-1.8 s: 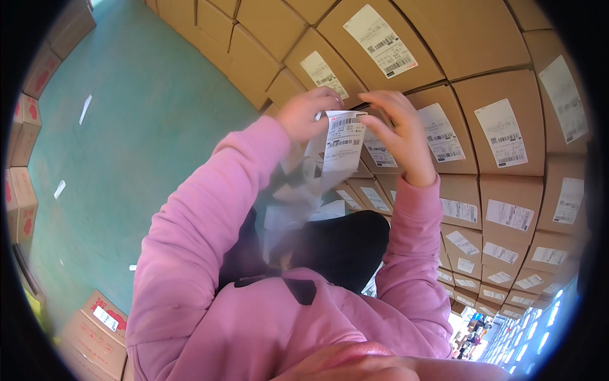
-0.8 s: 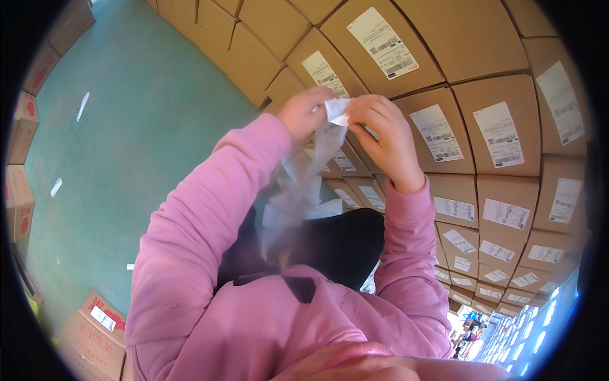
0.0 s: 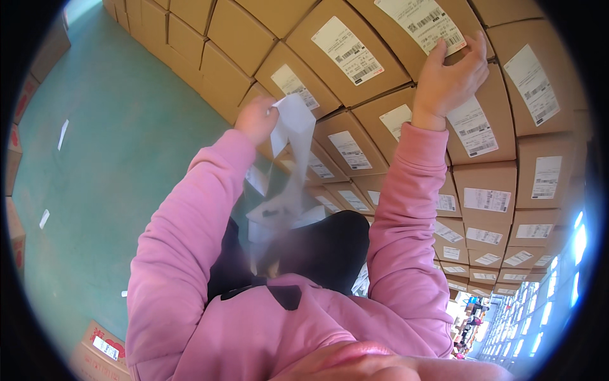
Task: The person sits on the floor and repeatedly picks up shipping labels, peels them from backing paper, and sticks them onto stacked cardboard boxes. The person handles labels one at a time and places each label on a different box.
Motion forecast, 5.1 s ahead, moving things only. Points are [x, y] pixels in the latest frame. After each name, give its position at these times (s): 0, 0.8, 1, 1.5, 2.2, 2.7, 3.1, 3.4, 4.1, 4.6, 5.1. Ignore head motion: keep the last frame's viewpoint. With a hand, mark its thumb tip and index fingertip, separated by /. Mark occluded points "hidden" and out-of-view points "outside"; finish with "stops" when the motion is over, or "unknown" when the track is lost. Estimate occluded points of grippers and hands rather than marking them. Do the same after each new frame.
long strip of label backing paper: [295, 148] [297, 145] [304, 149] [315, 161] [294, 196] [285, 208] [286, 208] [285, 201] [294, 148] stops
white shipping label: hidden hidden hidden hidden [311, 160] [316, 161] [313, 161] [313, 157] outside hidden outside
left hand: [273, 110]/[276, 105] [280, 114]/[284, 110] [291, 122]/[300, 115] [306, 140]/[318, 131] [313, 136]/[318, 127] [312, 136]/[318, 128] [311, 134]/[317, 125] [307, 129]/[309, 123] [271, 115]/[278, 104] [274, 116]/[280, 107] [276, 120]/[286, 109]
right hand: [448, 43]/[472, 35] [411, 40]/[435, 14] [358, 106]/[366, 69] [349, 130]/[341, 122] [323, 139]/[319, 125] [320, 136]/[317, 123] [319, 135]/[317, 125] [324, 130]/[323, 123] unknown

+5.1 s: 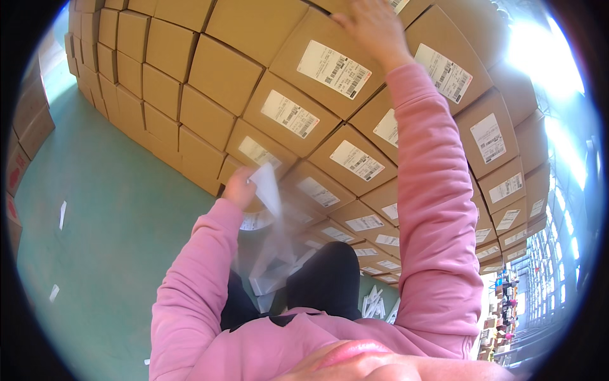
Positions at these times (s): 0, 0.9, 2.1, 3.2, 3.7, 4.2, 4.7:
long strip of label backing paper: [271, 202] [282, 212] [269, 238] [265, 198] stops
white shipping label: [398, 5] hidden hidden outside stops
white shipping label: hidden hidden [278, 200] [264, 34] [266, 17] [255, 22] [260, 21]
left hand: [250, 183]/[256, 172] [276, 192]/[279, 181] [274, 183]/[281, 179] [250, 175]/[250, 171] [252, 178]/[256, 168] [251, 178]/[255, 173] [253, 178]/[256, 174]
right hand: [344, 16]/outside [292, 176]/[290, 174] [282, 182]/[279, 175] [281, 32]/[289, 27] [278, 17]/[285, 5] [281, 11]/[282, 0] [285, 5]/[287, 1]

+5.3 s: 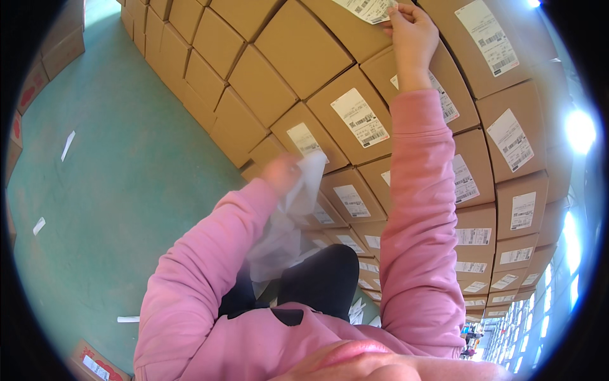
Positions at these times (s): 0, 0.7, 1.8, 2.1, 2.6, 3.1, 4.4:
long strip of label backing paper: [301, 193] [299, 194] [303, 207] [341, 204] [292, 280] [293, 261] [294, 266]
folded stack of shipping labels: hidden hidden hidden hidden [291, 206] [284, 199] [286, 224]
left hand: [296, 169]/[299, 165] [295, 169]/[298, 165] [311, 191]/[310, 180] [322, 201]/[318, 199] [294, 154]/[303, 170] [283, 148]/[294, 171] [297, 164]/[313, 190]
right hand: [394, 7]/[392, 10] [339, 23]/outside [333, 180]/[332, 173] [384, 180]/[379, 174] [329, 229]/[321, 230] [310, 240]/[309, 240] [345, 211]/[337, 204]

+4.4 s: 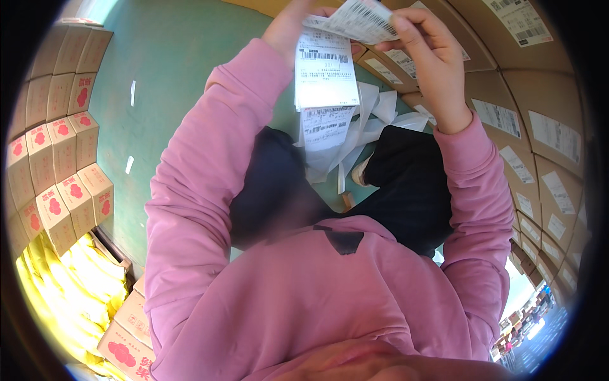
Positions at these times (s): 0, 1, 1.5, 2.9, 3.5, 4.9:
long strip of label backing paper: [333, 129] [382, 75] [373, 72] [324, 74] [312, 62] [337, 60]
folded stack of shipping labels: [324, 69] [323, 74] [307, 56] [248, 32] [244, 30] [244, 41]
left hand: outside/[354, 15] outside/[361, 36] outside/[336, 13] outside outside outside
right hand: [396, 28]/[384, 22] [466, 12]/[454, 4] [478, 11]/[466, 10] [352, 110]/[355, 110] [359, 92]/[355, 88] [387, 72]/[367, 60]

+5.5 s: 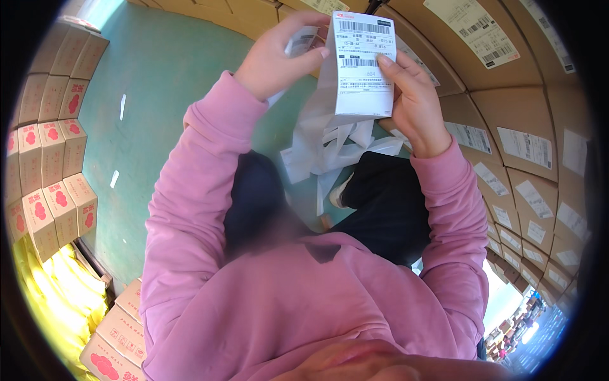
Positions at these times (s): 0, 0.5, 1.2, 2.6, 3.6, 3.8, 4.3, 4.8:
long strip of label backing paper: [319, 110] [306, 129] [312, 89] [278, 83] [294, 84] [295, 86] [298, 83] [294, 71]
white shipping label: [364, 65] [291, 69] [345, 50] [283, 47] [286, 37] [276, 38] stops
left hand: [326, 51]/[329, 25] [327, 62]/[338, 53] [278, 45]/[282, 38] [256, 78]/[268, 74] [280, 79]/[284, 73] [280, 80]/[285, 75] [278, 79]/[283, 73] [290, 57]/[296, 50]
right hand: [383, 58]/[364, 45] [355, 64]/[364, 30] [366, 73]/[370, 61] [321, 66]/[324, 64] [324, 71]/[339, 59] [314, 74]/[319, 62] [281, 36]/[285, 32] [315, 55]/[313, 54]

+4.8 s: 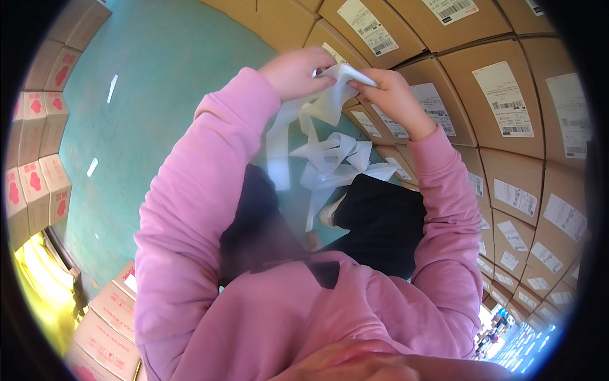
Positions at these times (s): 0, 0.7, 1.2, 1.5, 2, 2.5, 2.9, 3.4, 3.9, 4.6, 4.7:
long strip of label backing paper: [328, 95] [316, 145] [311, 149] [321, 88] [270, 95] [279, 85] [283, 83] [287, 83] [279, 80] [332, 116] [334, 117]
white shipping label: hidden [330, 114] [326, 115] [397, 41] [325, 96] [328, 89] [327, 90] [328, 87] [330, 85] hidden hidden
left hand: [329, 80]/[333, 73] [334, 87]/[338, 83] [333, 89]/[336, 84] [272, 64]/[264, 67] [243, 69]/[239, 71] [250, 77]/[256, 76] [255, 77]/[260, 76] [258, 76]/[270, 71] [249, 71]/[262, 64] [300, 81]/[318, 69] [298, 78]/[316, 66]
right hand: [355, 85]/[350, 82] [342, 89]/[338, 74] [339, 89]/[336, 79] [420, 51]/[420, 43] [338, 110]/[341, 108] [338, 102]/[341, 101] [341, 98]/[339, 100] [308, 86]/[306, 78] [326, 104]/[330, 98] [378, 99]/[364, 86] [388, 102]/[372, 88]

